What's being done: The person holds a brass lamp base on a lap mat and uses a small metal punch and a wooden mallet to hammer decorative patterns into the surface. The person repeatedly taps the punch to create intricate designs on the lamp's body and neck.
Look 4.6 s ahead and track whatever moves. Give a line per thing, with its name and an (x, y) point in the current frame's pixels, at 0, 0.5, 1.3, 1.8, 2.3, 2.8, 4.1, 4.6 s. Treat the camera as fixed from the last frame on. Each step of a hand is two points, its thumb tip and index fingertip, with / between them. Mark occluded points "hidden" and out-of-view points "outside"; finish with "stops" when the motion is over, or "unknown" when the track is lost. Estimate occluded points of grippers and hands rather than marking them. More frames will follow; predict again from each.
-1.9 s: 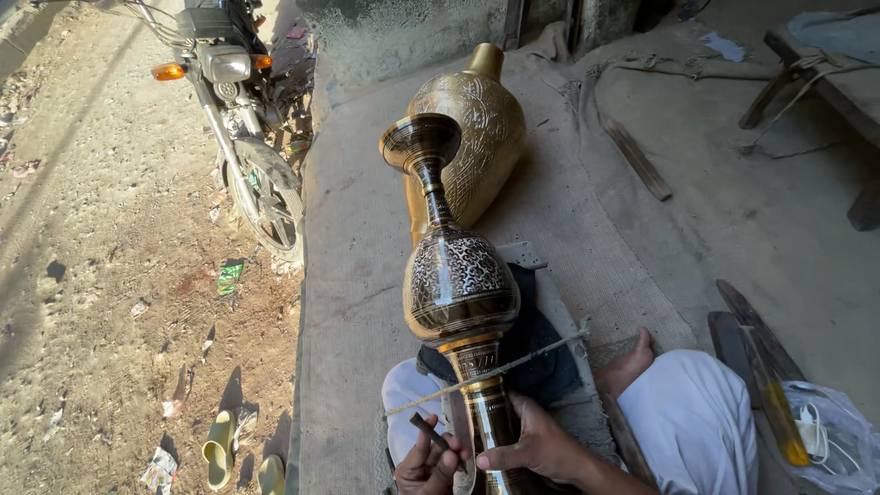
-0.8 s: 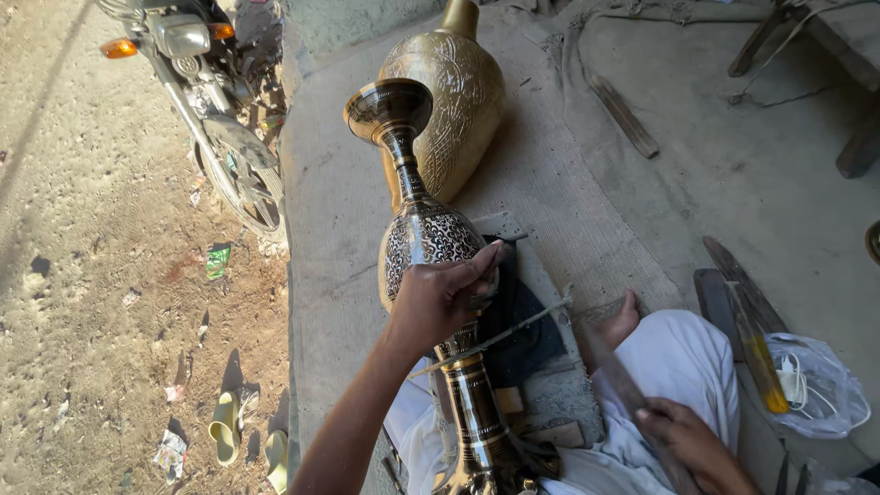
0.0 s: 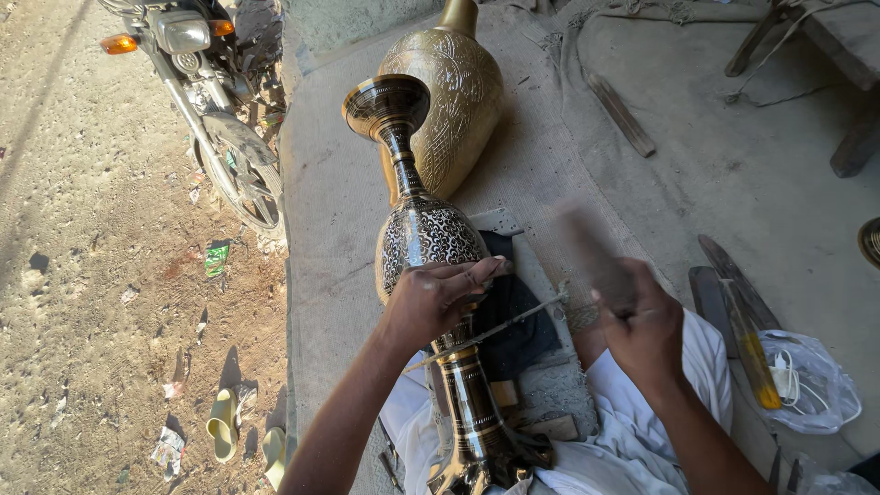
small metal punch: (490, 271) (492, 267) (487, 273) (493, 267) (492, 269) (477, 274) (473, 270) (468, 273)
flat wooden mallet stick: (600, 264) (574, 272) (564, 272) (586, 263) (584, 250) (550, 267) (531, 262) (531, 250)
left hand: (466, 303)/(496, 258) (465, 301)/(493, 267) (474, 298)/(492, 266) (460, 299)/(489, 255) (459, 303)/(488, 258) (456, 299)/(482, 266) (451, 297)/(470, 270) (442, 293)/(464, 258)
right hand: (603, 307)/(612, 269) (610, 298)/(617, 260) (610, 288)/(620, 258) (606, 282)/(611, 259) (614, 281)/(607, 246) (608, 268)/(599, 241) (604, 257)/(583, 230) (583, 248)/(577, 223)

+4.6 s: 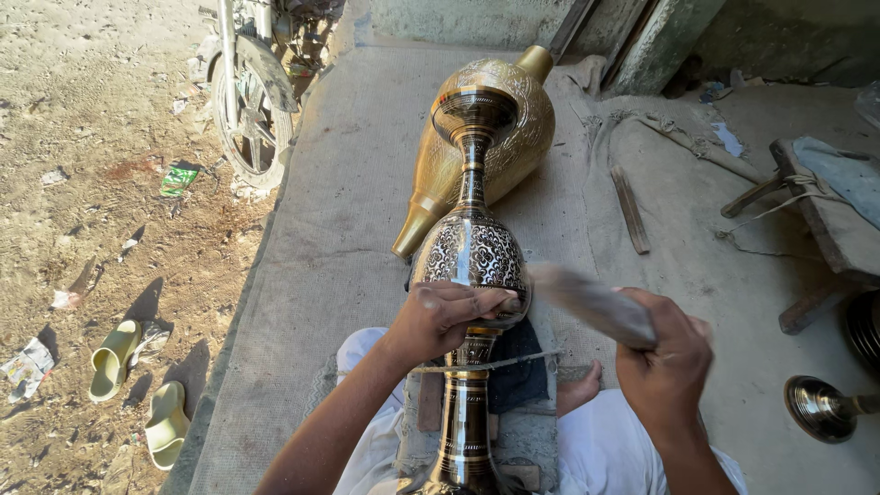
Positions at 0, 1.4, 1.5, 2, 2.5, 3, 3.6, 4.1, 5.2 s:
small metal punch: (502, 304) (488, 305) (478, 310) (466, 310) (471, 306) hidden hidden hidden (428, 317)
flat wooden mallet stick: (605, 309) (613, 294) (576, 304) (571, 299) (591, 287) (550, 303) (543, 300) (529, 299) (522, 280)
left hand: (465, 312)/(509, 289) (466, 313)/(490, 300) (462, 312)/(488, 302) (459, 310)/(481, 303) (452, 313)/(473, 301) (459, 313)/(474, 304) (442, 318)/(453, 316) stops
right hand: (615, 321)/(624, 298) (622, 319)/(604, 284) (627, 319)/(604, 283) (605, 309)/(594, 281) (601, 300)/(590, 273) (601, 305)/(579, 277) (585, 300)/(568, 267) (584, 306)/(554, 267) (564, 285)/(539, 253)

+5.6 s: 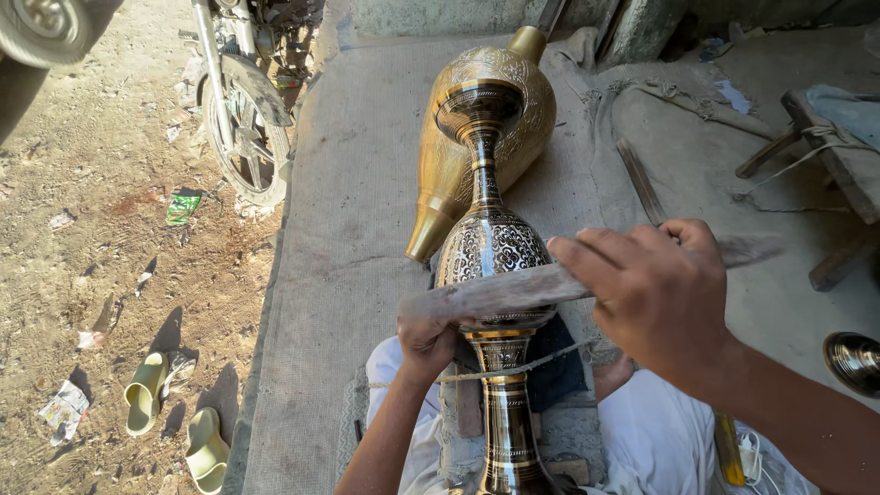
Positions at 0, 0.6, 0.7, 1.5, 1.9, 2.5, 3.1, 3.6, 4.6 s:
small metal punch: hidden hidden hidden (410, 315) (423, 389) (408, 328) (502, 247) (499, 254) (501, 254)
flat wooden mallet stick: (564, 281) (566, 281) (539, 294) (561, 296) (506, 462) (544, 437) (582, 294) (591, 161) (564, 210)
left hand: (453, 316)/(464, 315) (458, 310)/(462, 302) (456, 312)/(463, 305) (432, 317)/(430, 307) (440, 394)/(427, 361) (426, 353)/(411, 318) (508, 273)/(505, 225) (499, 278)/(501, 235) (505, 278)/(504, 238)
right hand: (593, 279)/(558, 249) (580, 266)/(547, 246) (577, 277)/(546, 249) (584, 337)/(589, 305) (544, 480)/(528, 459) (563, 494)/(540, 440) (583, 345)/(608, 308) (600, 238)/(601, 211) (598, 231)/(583, 212)

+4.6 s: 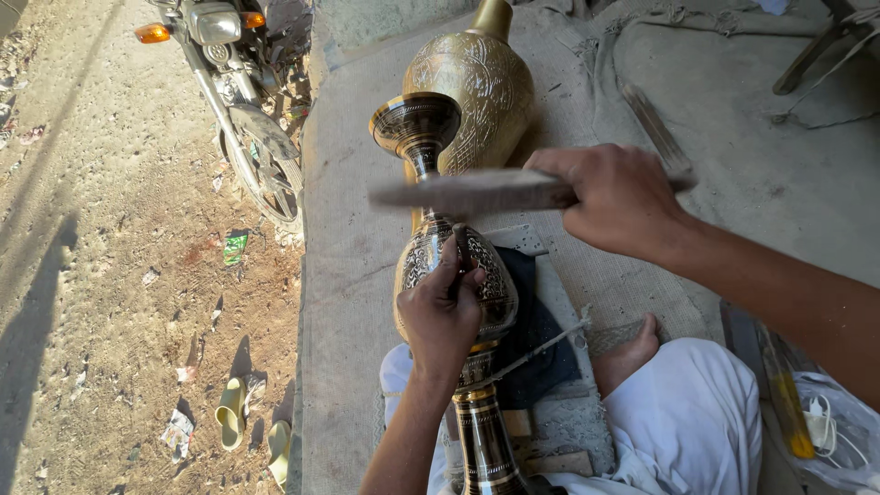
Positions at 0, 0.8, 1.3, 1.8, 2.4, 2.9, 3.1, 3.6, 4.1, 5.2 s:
flat wooden mallet stick: (516, 190) (524, 209) (521, 201) (503, 160) (482, 145) (514, 176) (524, 190) (506, 138) (516, 151) (523, 143)
right hand: (557, 204)/(536, 187) (569, 213)/(548, 189) (565, 213)/(547, 198) (563, 215)/(554, 204) (551, 202)/(533, 185) (570, 220)/(545, 183) (565, 206)/(531, 176) (556, 206)/(542, 186) (546, 214)/(532, 187) (556, 215)/(542, 193)

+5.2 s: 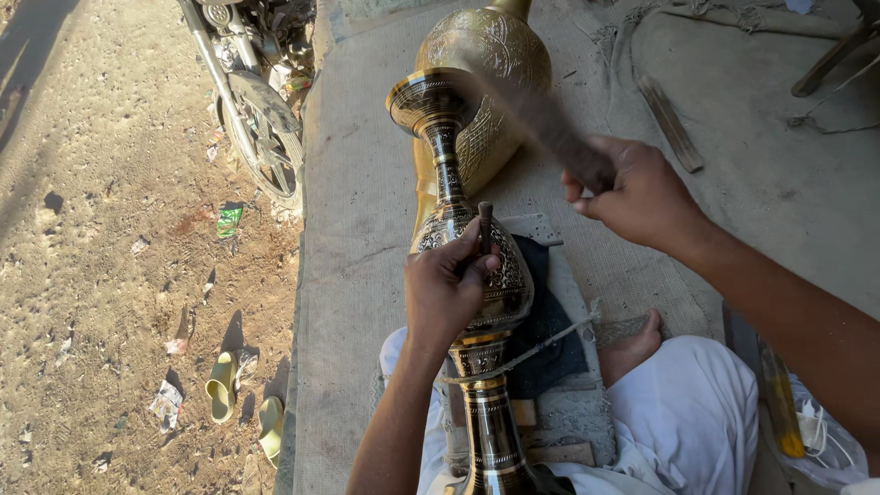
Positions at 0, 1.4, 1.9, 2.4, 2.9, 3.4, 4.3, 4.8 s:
small metal punch: (485, 230) (472, 224) (469, 226) (469, 228) (470, 230) (473, 224) (471, 221) (476, 211)
flat wooden mallet stick: (547, 127) (531, 175) (507, 143) (505, 125) (527, 186) (531, 176) (531, 175) (557, 205)
left hand: (490, 256)/(484, 213) (479, 252)/(468, 210) (479, 253)/(468, 213) (482, 251)/(467, 212) (478, 254)/(468, 215) (480, 251)/(472, 213) (479, 241)/(471, 207) (480, 238)/(478, 202)
right hand: (575, 204)/(563, 180) (595, 207)/(563, 182) (578, 184)/(543, 154) (559, 193)/(540, 173) (569, 194)/(547, 172) (574, 196)/(550, 178) (565, 188)/(546, 171) (593, 222)/(575, 208)

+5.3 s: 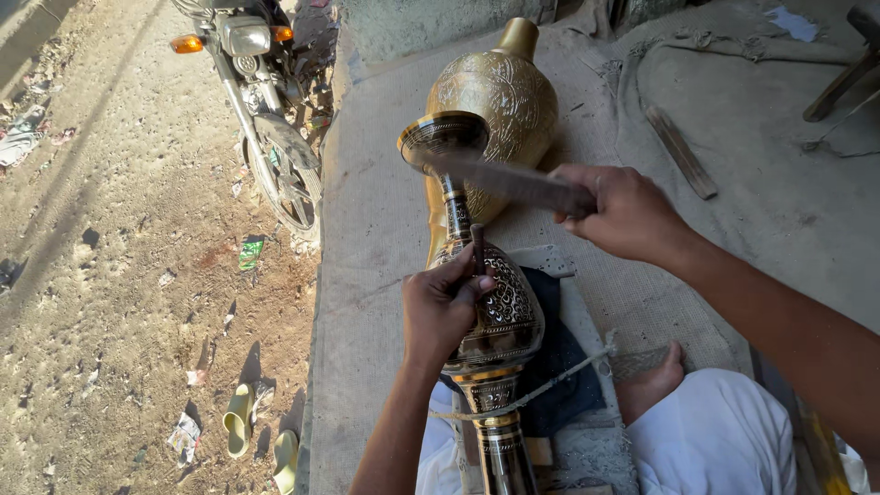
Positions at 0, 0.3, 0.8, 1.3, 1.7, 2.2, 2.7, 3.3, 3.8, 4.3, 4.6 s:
small metal punch: (478, 250) (477, 251) (476, 253) (477, 252) (476, 251) (476, 247) (476, 247) (487, 258) (507, 271) (503, 268) (498, 269)
flat wooden mallet stick: (520, 184) (523, 172) (536, 221) (530, 209) (547, 222) (537, 199) (547, 218) (580, 283) (584, 251) (586, 266) (600, 209)
left hand: (488, 277)/(479, 240) (487, 278)/(476, 241) (485, 280)/(480, 250) (483, 281)/(482, 248) (483, 279)/(484, 248) (480, 274)/(481, 245) (481, 277)/(477, 246) (492, 293)/(484, 236) (500, 302)/(514, 256) (499, 298)/(507, 258) (498, 299)/(504, 262)
right hand: (569, 228)/(551, 198) (562, 231)/(545, 204) (572, 241)/(555, 221) (573, 248)/(557, 221) (581, 248)/(568, 232) (584, 240)/(569, 225) (582, 236)/(568, 219) (605, 326)/(610, 295) (609, 305)/(606, 263) (617, 316)/(617, 276) (598, 286)/(599, 245)

